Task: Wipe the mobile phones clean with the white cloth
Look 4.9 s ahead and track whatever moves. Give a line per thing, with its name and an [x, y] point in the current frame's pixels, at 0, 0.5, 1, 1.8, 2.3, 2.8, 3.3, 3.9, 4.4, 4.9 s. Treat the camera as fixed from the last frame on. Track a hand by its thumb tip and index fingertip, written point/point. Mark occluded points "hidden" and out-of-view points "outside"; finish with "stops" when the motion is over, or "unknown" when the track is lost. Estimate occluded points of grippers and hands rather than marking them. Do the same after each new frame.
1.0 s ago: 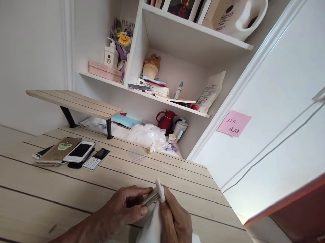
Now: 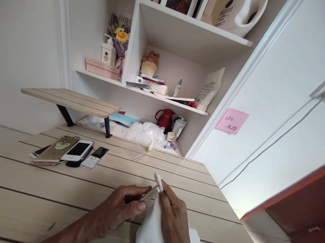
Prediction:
gold keypad phone: [147, 196] [147, 198] [146, 200] [149, 196] [148, 199] [135, 208] [136, 202] [131, 213] [131, 210] [137, 201]
white cloth: [154, 219] [154, 222] [153, 224] [155, 223] [153, 224] [148, 220] [156, 228] [147, 226] [146, 226] [156, 227]
left hand: [149, 206]/[158, 193] [150, 207]/[158, 196] [150, 207]/[157, 197] [150, 204]/[159, 194] [151, 203]/[159, 200] [141, 189]/[143, 204] [137, 186]/[137, 198] [140, 189]/[138, 204] [137, 182]/[145, 199] [134, 181]/[145, 195]
right hand: [161, 192]/[157, 180] [162, 197]/[157, 183] [162, 197]/[156, 184] [163, 192]/[157, 180] [164, 192]/[158, 184] [156, 199]/[156, 181] [136, 219]/[129, 204] [152, 205]/[149, 186] [151, 206]/[148, 187] [135, 220]/[128, 204]

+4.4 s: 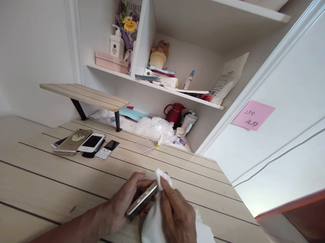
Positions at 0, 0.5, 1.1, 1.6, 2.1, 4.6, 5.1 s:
gold keypad phone: [143, 201] [149, 193] [148, 190] [148, 197] [148, 198] hidden [159, 186]
white cloth: [158, 217] [168, 219] [167, 219] [156, 220] [156, 220] hidden hidden
left hand: [148, 174]/[157, 192] [145, 174]/[156, 188] [142, 171]/[155, 181] [145, 173]/[158, 185] [144, 172]/[159, 182] unknown
right hand: [163, 198]/[159, 180] [147, 210]/[140, 195] [144, 214]/[135, 200] [159, 201]/[154, 185] [158, 202]/[152, 186] unknown

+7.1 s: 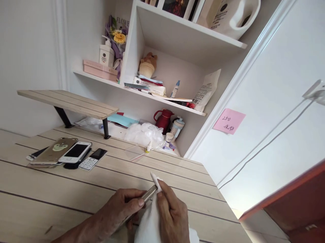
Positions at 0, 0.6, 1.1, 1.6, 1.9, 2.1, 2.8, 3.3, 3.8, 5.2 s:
white cloth: [152, 220] [150, 222] [151, 221] [152, 220] [152, 220] [150, 222] [144, 224] stops
left hand: [147, 201]/[153, 203] [146, 199]/[153, 205] [147, 206]/[154, 197] [147, 206]/[153, 199] [148, 212]/[155, 196] [147, 205]/[155, 194] [151, 224]/[150, 222] [145, 207]/[151, 201] [144, 205]/[151, 198] [141, 204]/[150, 195]
right hand: [161, 191]/[154, 182] [157, 191]/[152, 182] [158, 190]/[154, 181] [158, 190]/[155, 181] [157, 190]/[153, 184] [153, 190]/[146, 195] [150, 206]/[148, 191] [151, 200]/[145, 186] [150, 201]/[147, 184] [151, 202]/[148, 185]

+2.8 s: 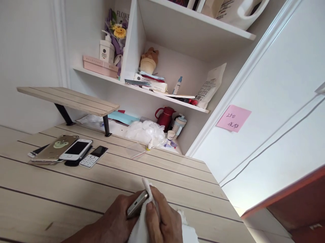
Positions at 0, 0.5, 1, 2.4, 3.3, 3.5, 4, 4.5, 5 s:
gold keypad phone: [141, 202] [141, 197] [141, 197] stops
left hand: [152, 222]/[150, 220] [145, 205]/[152, 199] [145, 203]/[152, 196] [142, 202]/[151, 193] [143, 201]/[150, 185] [142, 201]/[152, 186] [142, 201]/[151, 187] [142, 202]/[150, 191] [143, 202]/[152, 194]
right hand: [151, 204]/[148, 189] [151, 199]/[146, 184] [151, 199]/[147, 182] [152, 200]/[149, 183] [158, 190]/[155, 177] [154, 196]/[150, 179] [155, 194]/[152, 177] [153, 195]/[150, 179] [152, 197]/[149, 180]

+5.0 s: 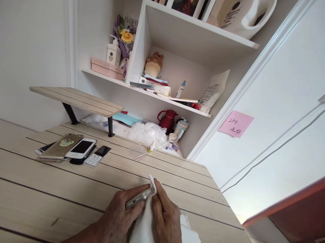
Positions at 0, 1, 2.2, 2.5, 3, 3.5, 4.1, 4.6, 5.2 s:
white cloth: [146, 220] [149, 222] [146, 223] [153, 220] [151, 219] [145, 222] [154, 219] [147, 223] [145, 224]
left hand: [147, 203]/[155, 195] [146, 203]/[154, 190] [146, 206]/[155, 196] [148, 203]/[154, 190] [147, 203]/[153, 190] [146, 204]/[155, 199] [148, 209]/[152, 206] [147, 206]/[155, 201] [146, 204]/[155, 194]
right hand: [155, 199]/[153, 182] [159, 196]/[157, 180] [156, 202]/[154, 183] [165, 191]/[164, 177] [163, 192]/[162, 177] [154, 205]/[152, 184] [147, 214]/[140, 196] [156, 203]/[153, 185] [153, 206]/[151, 185]

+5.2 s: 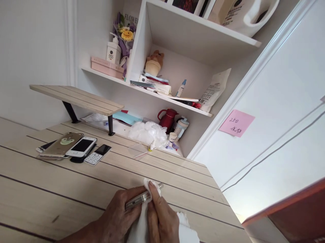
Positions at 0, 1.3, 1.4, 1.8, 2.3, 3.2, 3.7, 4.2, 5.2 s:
gold keypad phone: [143, 197] [142, 195] [143, 195] [142, 194] [140, 194] [141, 192] [142, 191] stops
white cloth: [144, 221] [152, 219] [151, 219] [151, 218] [148, 218] [151, 215] [155, 215] [155, 216] [154, 220]
left hand: [145, 202]/[154, 192] [148, 201]/[154, 186] [148, 200]/[155, 184] [147, 200]/[154, 184] [146, 200]/[154, 183] [146, 199]/[153, 183] [146, 198]/[151, 184] [147, 199]/[152, 184] [145, 196]/[148, 193]
right hand: [152, 204]/[150, 184] [163, 190]/[160, 176] [162, 191]/[160, 177] [161, 190]/[159, 177] [159, 192]/[158, 176] [161, 191]/[158, 176] [164, 186]/[160, 174] unknown

